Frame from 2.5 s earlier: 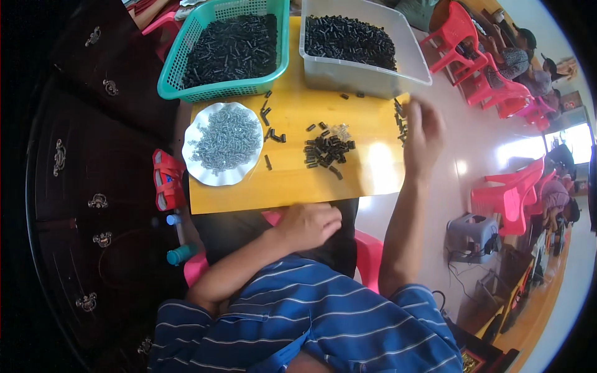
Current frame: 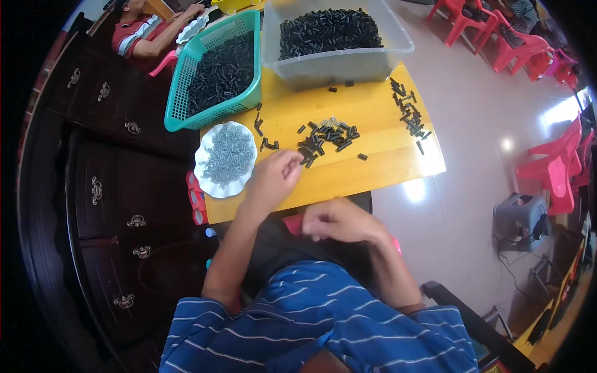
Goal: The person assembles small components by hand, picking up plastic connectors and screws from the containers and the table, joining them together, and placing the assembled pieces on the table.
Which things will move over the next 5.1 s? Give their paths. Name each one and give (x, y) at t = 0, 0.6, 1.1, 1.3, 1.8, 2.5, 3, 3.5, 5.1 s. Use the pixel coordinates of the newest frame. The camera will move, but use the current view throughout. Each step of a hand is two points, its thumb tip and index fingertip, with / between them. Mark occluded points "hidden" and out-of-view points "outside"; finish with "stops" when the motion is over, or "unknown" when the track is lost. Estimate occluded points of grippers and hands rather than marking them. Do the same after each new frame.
black plastic connector shell: (362, 157) hidden hidden hidden hidden (357, 156) (347, 155) (336, 159) (346, 154)
left hand: (299, 160)/(298, 153) (298, 168)/(297, 164) (307, 168)/(308, 161) (311, 164)/(313, 157) (317, 157)/(316, 153) (329, 172)/(330, 166) (336, 177)/(341, 168) (326, 162)/(330, 155) (324, 171)/(326, 165)
right hand: (308, 226)/(311, 227) (356, 162)/(364, 161) (347, 158)/(352, 153) (348, 159)/(351, 154) (346, 163)/(348, 162) (362, 150)/(353, 150) (357, 148)/(346, 149) (345, 154)/(335, 153) (358, 152)/(347, 151)

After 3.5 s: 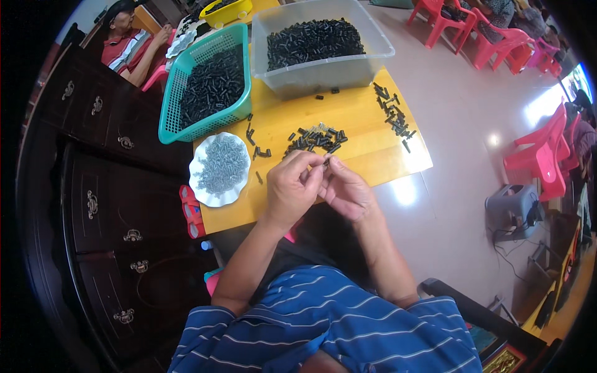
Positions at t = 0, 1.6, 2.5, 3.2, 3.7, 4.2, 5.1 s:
black plastic connector shell: (326, 162) (337, 157) (314, 168) (312, 170) (314, 165) (316, 172) (315, 177)
left hand: (317, 165)/(321, 158) (317, 174)/(318, 168) (304, 165)/(305, 158) (305, 166)/(308, 161) (316, 171)/(316, 149) (317, 176)/(315, 160) (318, 178)/(321, 162)
right hand: (335, 157)/(326, 156) (347, 154)/(337, 154) (322, 164)/(321, 162) (320, 166)/(318, 164) (321, 165)/(315, 163) (326, 162)/(311, 169) (327, 164)/(316, 174)

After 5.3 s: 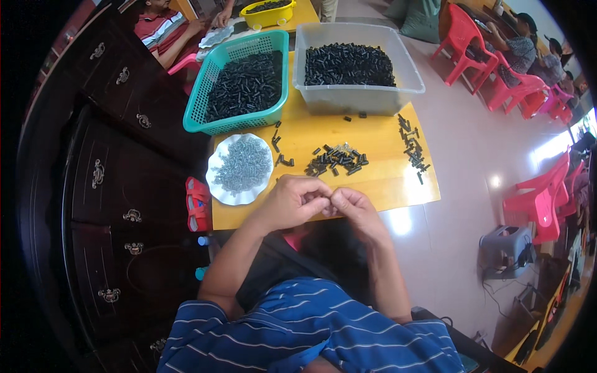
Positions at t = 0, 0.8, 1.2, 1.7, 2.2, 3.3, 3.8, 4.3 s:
left hand: (324, 198)/(328, 192) (305, 177)/(306, 172) (306, 181)/(304, 177) (315, 185)/(314, 180) (338, 183)/(342, 176) (343, 137)/(341, 135) (344, 140)/(342, 140) (346, 164)/(345, 163)
right hand: (336, 191)/(327, 203) (327, 196)/(325, 204) (326, 198)/(324, 205) (331, 192)/(328, 198) (348, 178)/(344, 181) unknown

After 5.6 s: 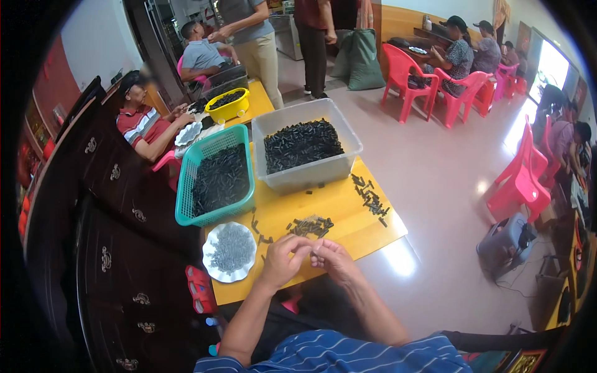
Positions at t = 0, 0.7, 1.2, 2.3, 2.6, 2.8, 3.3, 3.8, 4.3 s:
left hand: (308, 245)/(309, 242) (307, 242)/(308, 241) (300, 247)/(303, 247) (297, 252)/(296, 254) (299, 252)/(298, 253) (300, 252)/(299, 252) (302, 251)/(301, 250) (307, 255)/(306, 252) (305, 254)/(307, 250)
right hand: (316, 243)/(313, 248) (314, 242)/(312, 246) (308, 249)/(309, 252) (306, 251)/(306, 252) (314, 245)/(315, 245) (315, 245)/(315, 246) (317, 242)/(317, 244) (313, 246)/(313, 247) (313, 249)/(311, 254)

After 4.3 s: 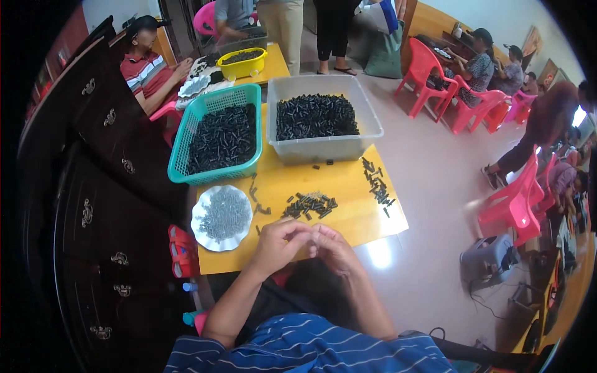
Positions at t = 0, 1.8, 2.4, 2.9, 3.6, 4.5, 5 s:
black plastic connector shell: hidden (327, 219) (327, 220) (324, 221) (306, 235) stops
left hand: (307, 232)/(309, 228) (274, 218)/(274, 213) (287, 215)/(284, 213) (278, 213)/(279, 208) (292, 228)/(294, 224) (297, 231)/(297, 228) (297, 229)/(297, 227)
right hand: (316, 228)/(312, 233) (334, 214)/(330, 213) (333, 215)/(329, 214) (330, 215)/(328, 214) (312, 231)/(308, 230) (307, 231)/(305, 231) (306, 231)/(305, 231)

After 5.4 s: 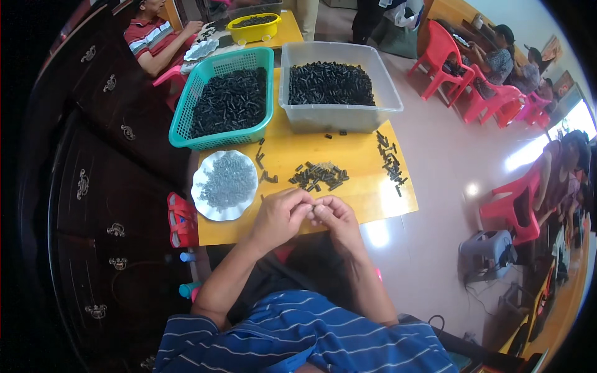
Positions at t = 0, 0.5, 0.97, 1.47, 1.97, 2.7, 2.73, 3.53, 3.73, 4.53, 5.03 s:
left hand: (306, 203)/(308, 199) (303, 204)/(304, 201) (302, 202)/(304, 200) (300, 202)/(302, 200) (300, 200)/(302, 201) (300, 198)/(303, 194) (300, 198)/(303, 194) (308, 211)/(314, 191) (309, 212)/(313, 196) stops

